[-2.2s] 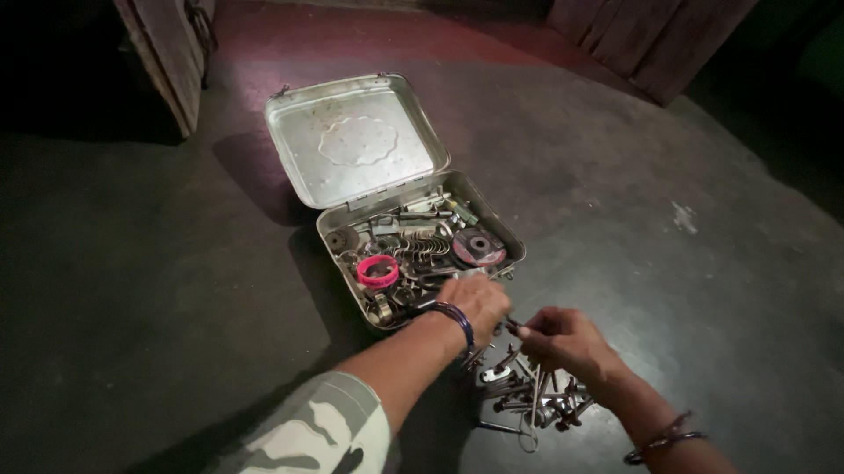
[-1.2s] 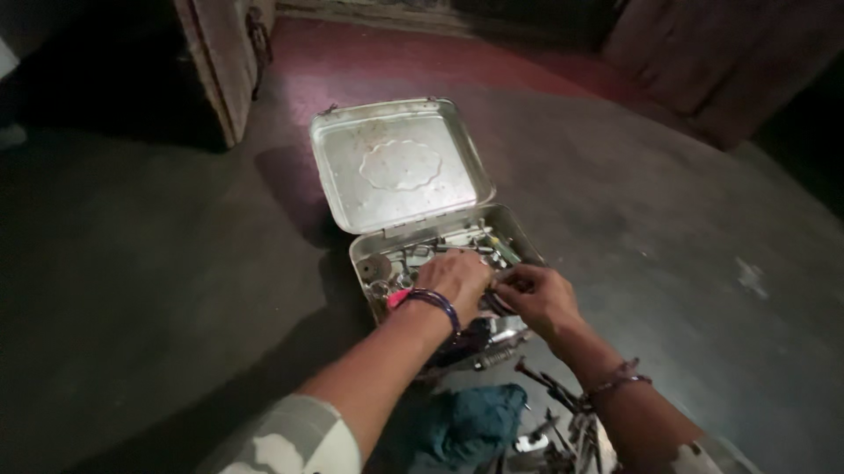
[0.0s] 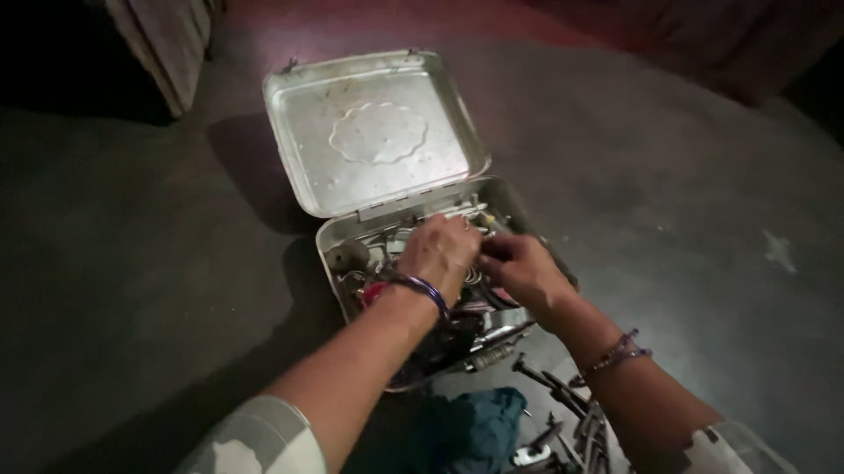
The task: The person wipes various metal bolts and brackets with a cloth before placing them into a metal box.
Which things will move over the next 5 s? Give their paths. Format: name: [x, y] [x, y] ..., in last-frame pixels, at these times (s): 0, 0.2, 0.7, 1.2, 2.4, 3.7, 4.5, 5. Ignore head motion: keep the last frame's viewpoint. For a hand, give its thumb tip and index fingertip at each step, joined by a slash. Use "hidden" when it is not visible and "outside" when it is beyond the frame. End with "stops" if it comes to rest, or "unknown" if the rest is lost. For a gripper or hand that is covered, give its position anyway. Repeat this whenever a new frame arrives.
teal cloth: [470, 425] [470, 425] [470, 425] [442, 441] [500, 436] [561, 421] [544, 400] [546, 372]
long dark metal bolt: hidden hidden hidden outside [579, 428] hidden hidden hidden
left hand: [452, 255]/[469, 244] [521, 313]/[523, 296] [506, 461]/[522, 392] [502, 429]/[491, 385] [509, 396]/[501, 374] [563, 378]/[546, 390] [509, 368]/[517, 376] [510, 330]/[520, 345]
right hand: [476, 258]/[470, 251] [531, 306]/[523, 297] [604, 419]/[601, 402] outside [599, 427]/[601, 408] [600, 402]/[578, 409] [561, 436]/[552, 429] [566, 422]/[560, 416]

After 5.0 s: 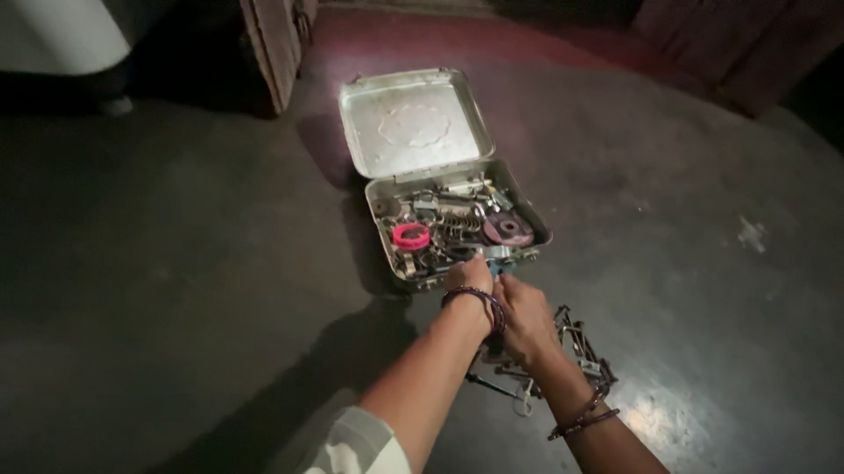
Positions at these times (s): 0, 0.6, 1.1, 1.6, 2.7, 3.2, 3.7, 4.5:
teal cloth: [496, 273] [394, 220] [382, 189] hidden [478, 300] [520, 305] [497, 322] [515, 314]
long dark metal bolt: hidden [439, 203] [412, 185] [414, 186] hidden hidden hidden hidden
small metal bracket: hidden hidden hidden hidden hidden [579, 367] [580, 366] [544, 317]
left hand: [478, 255]/[488, 272] [406, 184]/[394, 187] [378, 193]/[382, 186] [378, 192]/[383, 189] [518, 263]/[514, 234] [512, 315]/[516, 296] [493, 337]/[509, 314] [524, 307]/[511, 296]
right hand: [496, 283]/[498, 291] [452, 213]/[455, 221] [432, 185]/[438, 182] [423, 183]/[429, 175] [550, 282]/[547, 269] [594, 349]/[597, 344] [585, 354]/[590, 353] [536, 334]/[536, 300]

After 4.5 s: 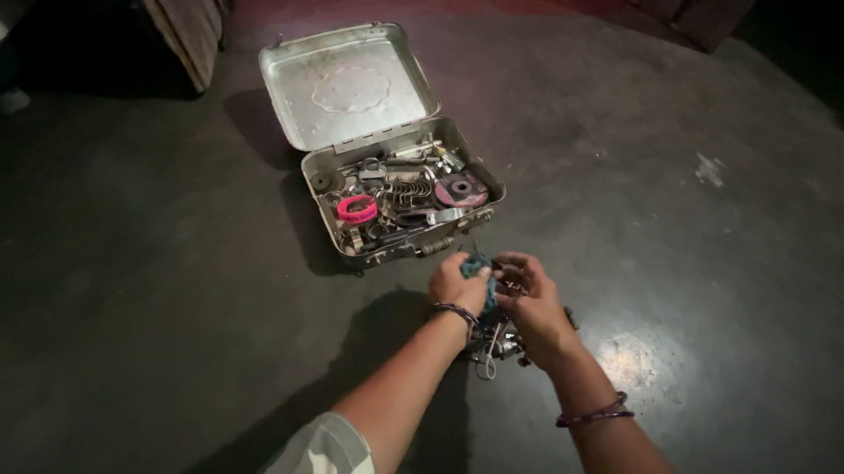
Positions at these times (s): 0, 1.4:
teal cloth: [479, 279] [466, 263]
left hand: [487, 270]/[473, 260] [459, 237]/[455, 249]
right hand: [498, 298]/[495, 263] [472, 273]/[478, 278]

